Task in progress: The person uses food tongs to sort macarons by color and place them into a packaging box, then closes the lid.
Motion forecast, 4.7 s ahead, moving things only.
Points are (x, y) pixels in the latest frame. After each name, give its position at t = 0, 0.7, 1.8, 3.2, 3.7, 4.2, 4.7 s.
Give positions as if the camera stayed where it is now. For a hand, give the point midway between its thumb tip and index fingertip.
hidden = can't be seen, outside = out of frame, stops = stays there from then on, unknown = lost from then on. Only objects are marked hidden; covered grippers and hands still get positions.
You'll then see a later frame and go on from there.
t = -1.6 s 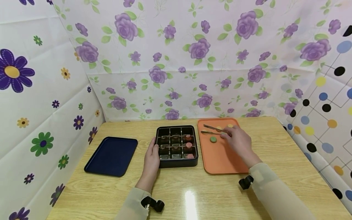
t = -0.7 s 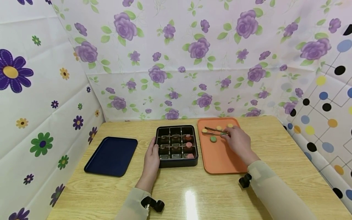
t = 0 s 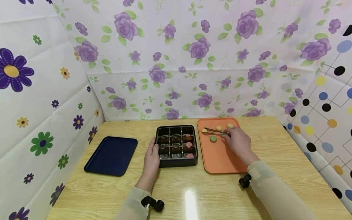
metal food tongs: (217, 132) (217, 130) (202, 128) (193, 131) (201, 129) (214, 128) (224, 127)
yellow macaron: (205, 130) (204, 127) (188, 126) (176, 135) stops
right hand: (219, 134) (219, 132) (205, 129) (196, 131) (205, 130) (217, 129) (227, 129)

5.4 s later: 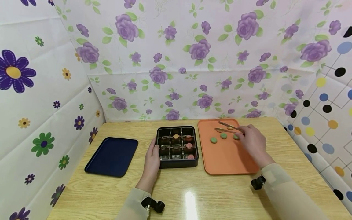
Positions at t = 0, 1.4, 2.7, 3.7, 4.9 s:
metal food tongs: (231, 129) (232, 131) (231, 129) (210, 130) (190, 140)
yellow macaron: (219, 130) (219, 128) (218, 125) (195, 127) (175, 139)
right hand: (233, 130) (233, 133) (233, 131) (213, 132) (193, 139)

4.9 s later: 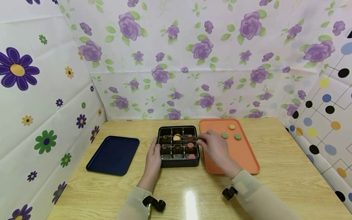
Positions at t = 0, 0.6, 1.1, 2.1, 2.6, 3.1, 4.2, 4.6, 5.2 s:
metal food tongs: (191, 139) (191, 140) (192, 138) (215, 133) (229, 130) (238, 128) (244, 128) stops
yellow macaron: (177, 138) (177, 139) (178, 146) stops
right hand: (195, 139) (194, 140) (196, 139) (219, 135) (232, 133) (240, 132) (246, 130) stops

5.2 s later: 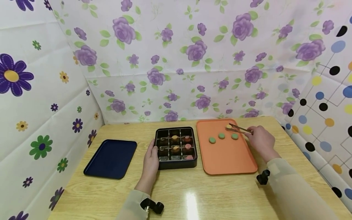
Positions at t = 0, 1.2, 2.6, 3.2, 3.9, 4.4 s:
metal food tongs: (240, 130) (240, 129) (225, 132) (212, 137) (199, 145) (191, 151)
yellow macaron: (229, 126) (229, 125) (212, 128) (198, 133) (183, 142) (175, 150)
right hand: (242, 132) (241, 132) (227, 135) (215, 139) (202, 146) (194, 151)

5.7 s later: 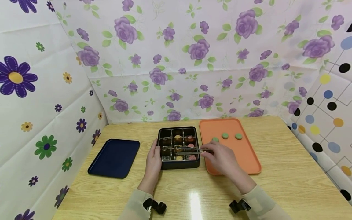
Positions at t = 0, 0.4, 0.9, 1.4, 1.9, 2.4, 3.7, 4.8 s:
metal food tongs: (194, 150) (206, 142) (218, 138) (225, 139) (227, 140) (228, 141) (228, 143) (212, 139)
green macaron: (215, 140) (215, 140) (215, 140) (215, 140) (215, 140) (215, 140) (215, 140) (196, 136)
right hand: (198, 150) (208, 144) (220, 140) (227, 141) (229, 141) (230, 143) (231, 145) (215, 140)

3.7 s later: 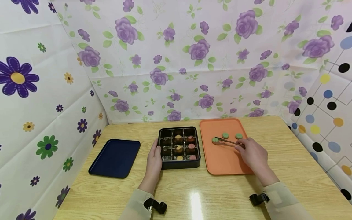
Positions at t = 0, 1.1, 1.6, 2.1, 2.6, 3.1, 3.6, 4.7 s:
metal food tongs: (229, 142) (212, 139) (200, 140) (208, 139) (205, 137) (201, 137) stops
green macaron: (215, 140) (196, 136) (191, 145) stops
right hand: (231, 145) (215, 140) (204, 142) (212, 139) (207, 135) (205, 136) (204, 134) (202, 134)

